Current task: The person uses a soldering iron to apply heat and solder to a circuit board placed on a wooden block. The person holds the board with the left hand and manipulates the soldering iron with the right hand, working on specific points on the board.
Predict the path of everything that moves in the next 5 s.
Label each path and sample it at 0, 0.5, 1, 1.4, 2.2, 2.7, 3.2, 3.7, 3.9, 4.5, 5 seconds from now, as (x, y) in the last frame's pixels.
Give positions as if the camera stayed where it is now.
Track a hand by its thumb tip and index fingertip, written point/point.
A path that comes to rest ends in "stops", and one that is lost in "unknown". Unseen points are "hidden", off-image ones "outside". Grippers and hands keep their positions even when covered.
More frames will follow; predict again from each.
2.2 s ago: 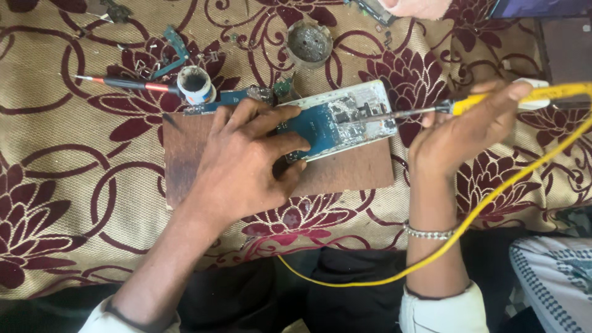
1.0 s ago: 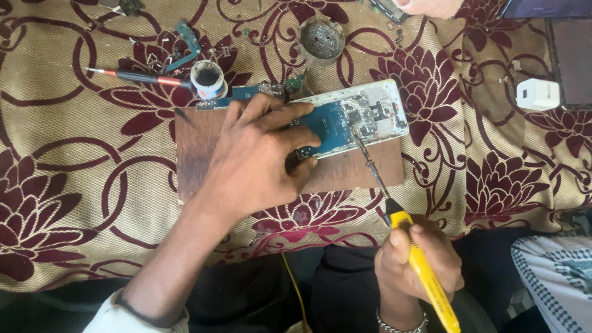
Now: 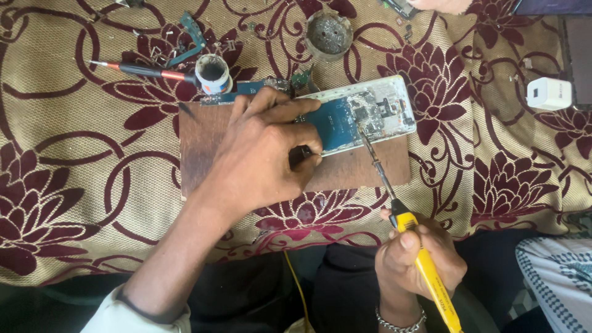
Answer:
yellow soldering iron: (406, 223) (414, 219) (421, 212) (440, 198) (467, 158) (463, 156) (463, 154) (465, 154) (473, 167) (474, 200) (454, 219)
left hand: (302, 166)/(311, 157) (302, 167)/(312, 157) (303, 167)/(313, 157) (304, 167)/(312, 158) (299, 166)/(307, 159) (301, 166)/(308, 158) (301, 166)/(307, 158) (301, 165)/(309, 160) (301, 166)/(309, 159) (304, 162)/(311, 155) (310, 164)/(321, 135)
right hand: (409, 233)/(430, 233) (422, 232)/(437, 226) (434, 228)/(447, 222) (466, 218)/(455, 204) (518, 157)/(483, 154) (514, 159)/(471, 155) (515, 164)/(473, 149) (517, 164)/(476, 150) (535, 177)/(490, 159) (526, 220)/(482, 199) (490, 241)/(489, 231)

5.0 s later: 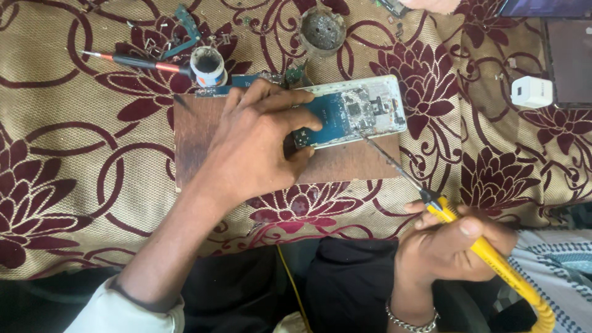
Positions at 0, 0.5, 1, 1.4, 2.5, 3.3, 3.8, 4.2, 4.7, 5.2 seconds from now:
yellow soldering iron: (441, 210) (424, 216) (406, 220) (391, 223) (390, 220) (435, 201) (470, 167) (466, 168) (462, 170) (461, 174)
left hand: (302, 157)/(313, 129) (299, 158)/(310, 145) (300, 158)/(313, 149) (300, 159)/(312, 148) (300, 160)/(309, 151) (298, 161)/(307, 153) (298, 159)/(304, 153) (305, 162)/(311, 155) stops
right hand: (474, 230)/(474, 221) (445, 236)/(445, 228) (413, 235)/(430, 234) (395, 231)/(410, 232) (394, 231)/(413, 232) (477, 205)/(465, 206) (515, 157)/(487, 163) (507, 158)/(486, 165) (497, 163)/(481, 169) (490, 169)/(485, 170)

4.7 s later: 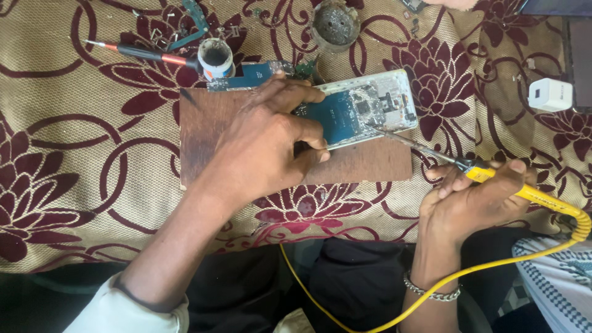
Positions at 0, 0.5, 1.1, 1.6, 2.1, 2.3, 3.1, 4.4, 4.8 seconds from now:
yellow soldering iron: (478, 174) (477, 178) (475, 177) (474, 175) (482, 179) (480, 180) (475, 176) (474, 141) (472, 140)
right hand: (517, 169)/(499, 174) (508, 175)/(503, 175) (508, 172)/(500, 169) (522, 168)/(488, 177) (536, 175)/(490, 177) (531, 174)/(495, 178) (514, 170)/(498, 177) (522, 133)/(485, 137) (523, 134)/(486, 133)

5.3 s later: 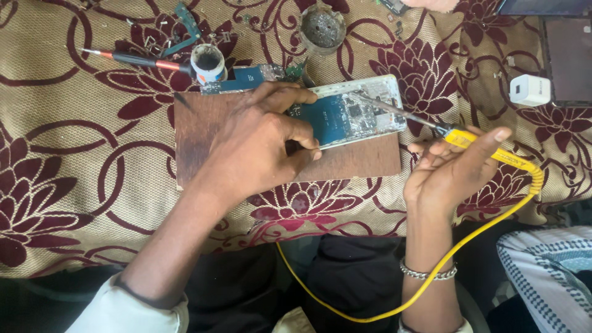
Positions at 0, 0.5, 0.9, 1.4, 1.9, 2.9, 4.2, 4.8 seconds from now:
yellow soldering iron: (459, 138) (464, 166) (462, 169) (461, 164) (460, 163) (461, 156) (457, 123) (464, 141)
right hand: (511, 137)/(468, 133) (519, 164)/(483, 162) (503, 166)/(479, 165) (499, 161)/(480, 169) (496, 158)/(475, 169) (509, 146)/(468, 153) (508, 109)/(467, 124) (518, 134)/(479, 135)

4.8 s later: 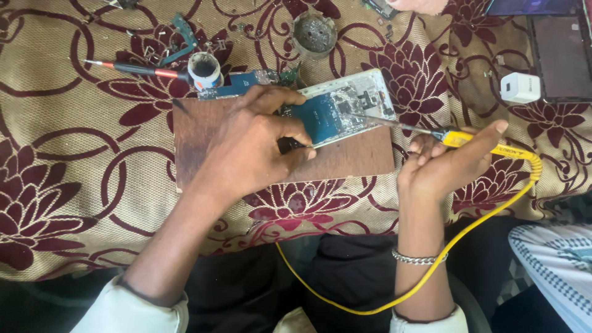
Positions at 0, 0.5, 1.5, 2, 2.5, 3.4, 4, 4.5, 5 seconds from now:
yellow soldering iron: (456, 139) (459, 147) (456, 144) (453, 144) (448, 140) (447, 136) (454, 132) (446, 126) (444, 123)
left hand: (304, 158)/(307, 145) (304, 156)/(304, 139) (307, 155)/(308, 118) (303, 155)/(299, 140) (303, 155)/(301, 141) (305, 155)/(299, 143) (302, 155)/(298, 145) stops
right hand: (508, 130)/(471, 132) (509, 138)/(478, 143) (512, 138)/(474, 144) (506, 136)/(474, 143) (490, 134)/(469, 139) (489, 126)/(465, 131) (505, 123)/(468, 124) (496, 118)/(456, 124) (493, 115)/(453, 121)

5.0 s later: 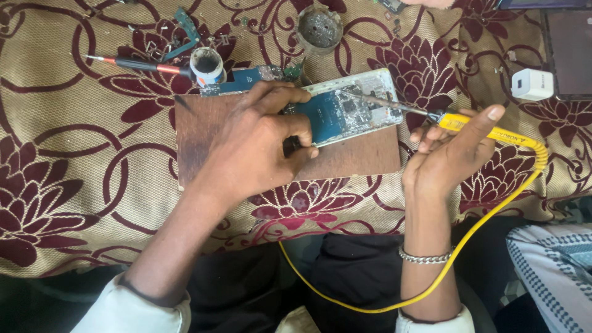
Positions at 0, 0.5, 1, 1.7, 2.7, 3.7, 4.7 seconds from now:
yellow soldering iron: (452, 122) (452, 121) (463, 142) (461, 141) (458, 137) (463, 132) (455, 124)
right hand: (505, 114)/(462, 120) (506, 115)/(463, 118) (524, 139)/(490, 132) (524, 136)/(476, 141) (507, 128)/(474, 131) (514, 122)/(474, 129) (509, 118)/(469, 121)

